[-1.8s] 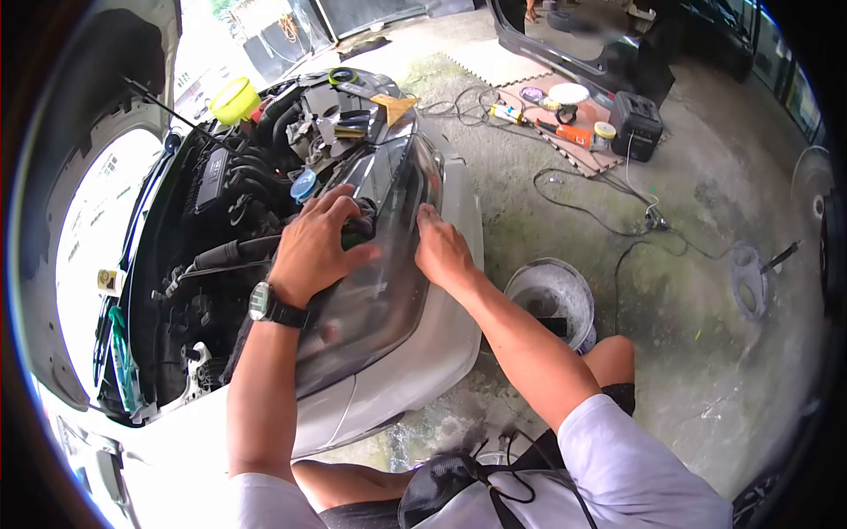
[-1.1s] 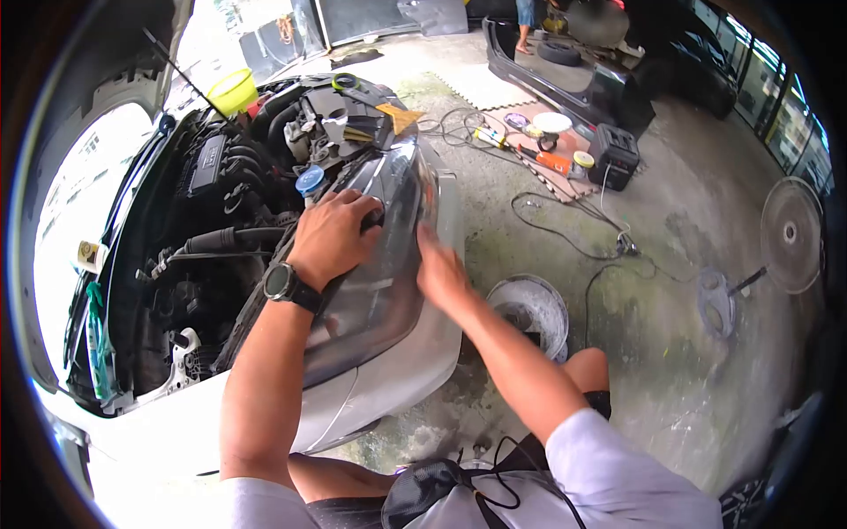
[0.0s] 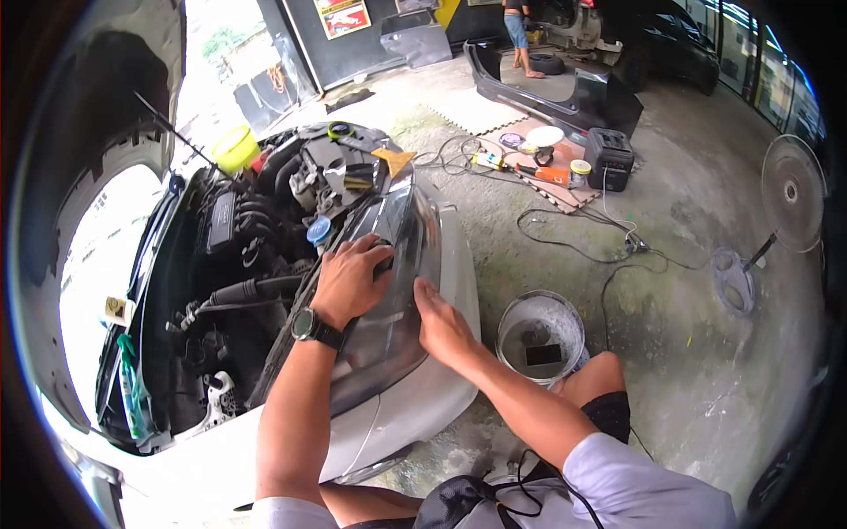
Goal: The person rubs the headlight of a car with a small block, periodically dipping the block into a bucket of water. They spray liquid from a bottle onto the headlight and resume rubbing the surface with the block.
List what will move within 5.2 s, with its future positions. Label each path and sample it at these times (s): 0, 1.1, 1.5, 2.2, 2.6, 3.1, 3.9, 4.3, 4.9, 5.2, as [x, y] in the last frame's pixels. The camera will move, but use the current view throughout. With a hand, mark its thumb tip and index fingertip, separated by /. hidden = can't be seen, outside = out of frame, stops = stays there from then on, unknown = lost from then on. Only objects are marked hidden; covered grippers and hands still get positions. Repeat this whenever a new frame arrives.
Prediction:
left hand: [387, 278]/[390, 251] [369, 280]/[379, 237] [381, 273]/[386, 237] [384, 269]/[376, 238] [380, 272]/[372, 234] [372, 265]/[376, 231] stops
right hand: [431, 308]/[419, 275] [429, 280]/[420, 248] [425, 281]/[416, 248] [420, 256]/[411, 226] [423, 254]/[412, 222] [418, 278]/[411, 246] [416, 274]/[407, 244] [416, 259]/[408, 232] [412, 275]/[407, 250] [412, 275]/[403, 247]

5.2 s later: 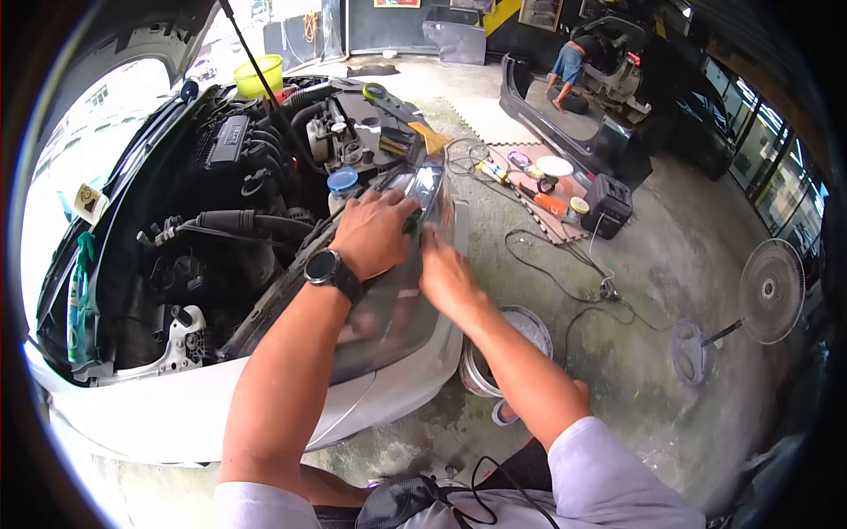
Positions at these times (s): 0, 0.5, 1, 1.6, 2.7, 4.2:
right hand: [432, 255]/[430, 225] [431, 256]/[430, 225] [437, 241]/[437, 212] [425, 266]/[424, 234] [432, 260]/[432, 232] [436, 272]/[433, 234]

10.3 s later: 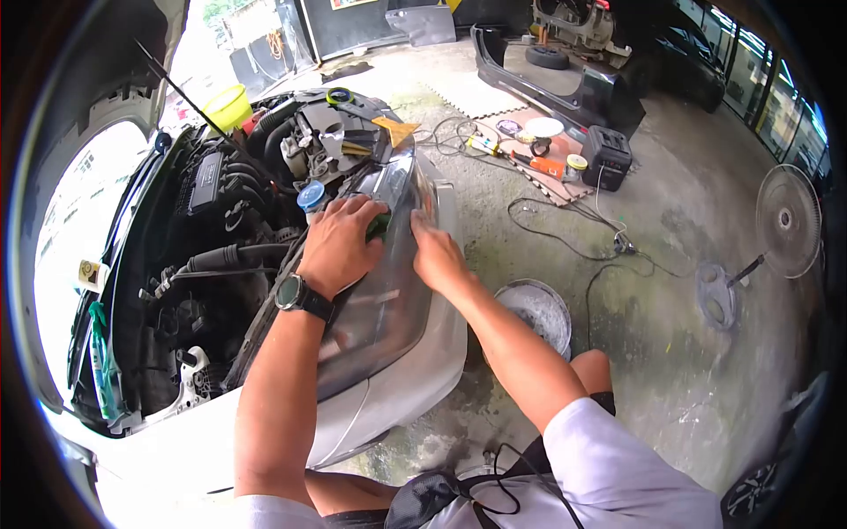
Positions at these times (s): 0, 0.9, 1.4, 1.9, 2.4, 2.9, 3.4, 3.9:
right hand: [424, 244]/[418, 211] [414, 261]/[408, 230] [411, 251]/[407, 223] [406, 250]/[405, 222] [403, 261]/[400, 231] [407, 243]/[409, 216] [407, 251]/[403, 220] [411, 242]/[409, 215]

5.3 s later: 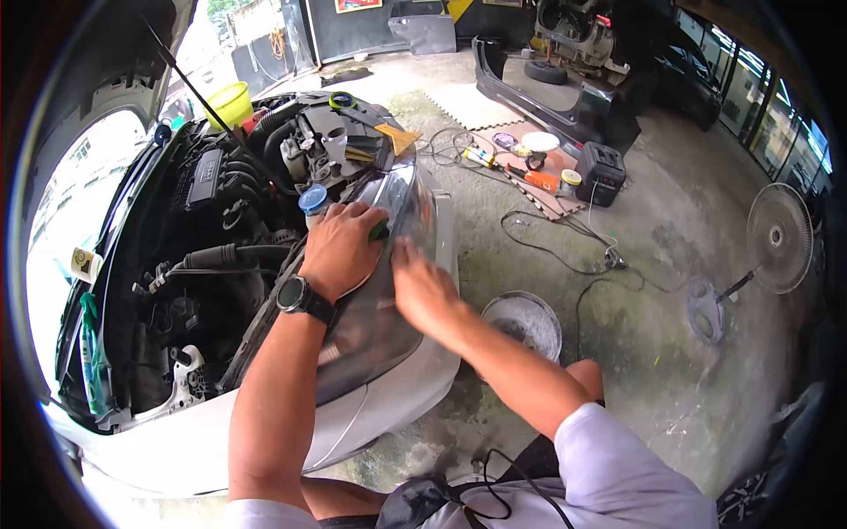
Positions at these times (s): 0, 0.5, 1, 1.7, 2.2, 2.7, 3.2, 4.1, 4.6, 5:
small dark sanding block: hidden hidden hidden [411, 227] [427, 262] [434, 271] [421, 234] [403, 257] [410, 221] [411, 220]
green sponge: [379, 231] [379, 232] [379, 231] [378, 230] [396, 251] [392, 243] [374, 234] [376, 235] [378, 229] [380, 227]
left hand: [375, 239]/[380, 214] [376, 239]/[382, 214] [377, 241]/[382, 215] [378, 241]/[384, 213] [402, 259]/[420, 230] [390, 245]/[392, 217] [384, 243]/[382, 216] [378, 238]/[374, 227] [380, 233]/[376, 221] [378, 232]/[375, 219]
right hand: [405, 270]/[405, 237] [405, 267]/[401, 233] [415, 261]/[412, 231] [417, 252]/[409, 218] [441, 270]/[425, 245] [438, 272]/[441, 260] [426, 263]/[419, 237] [416, 287]/[407, 252] [412, 249]/[408, 221] [411, 256]/[409, 226]

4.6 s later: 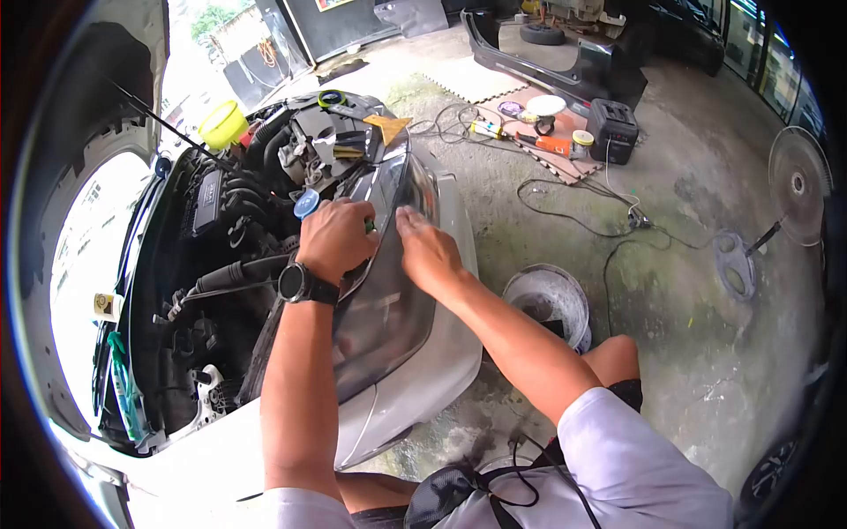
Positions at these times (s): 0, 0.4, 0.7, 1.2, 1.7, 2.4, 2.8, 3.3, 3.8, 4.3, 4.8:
small dark sanding block: [404, 212] [405, 211] [405, 211] [397, 241] [405, 211] [399, 225] [401, 225] [398, 226] [396, 227] [394, 229] [386, 250]
right hand: [409, 240]/[402, 212] [409, 248]/[403, 217] [410, 231]/[403, 205] [410, 263]/[399, 232] [414, 239]/[405, 211] [407, 252]/[400, 220] [412, 252]/[402, 219] [407, 266]/[395, 238] [410, 268]/[394, 237] [413, 255]/[395, 226] [407, 275]/[387, 243]

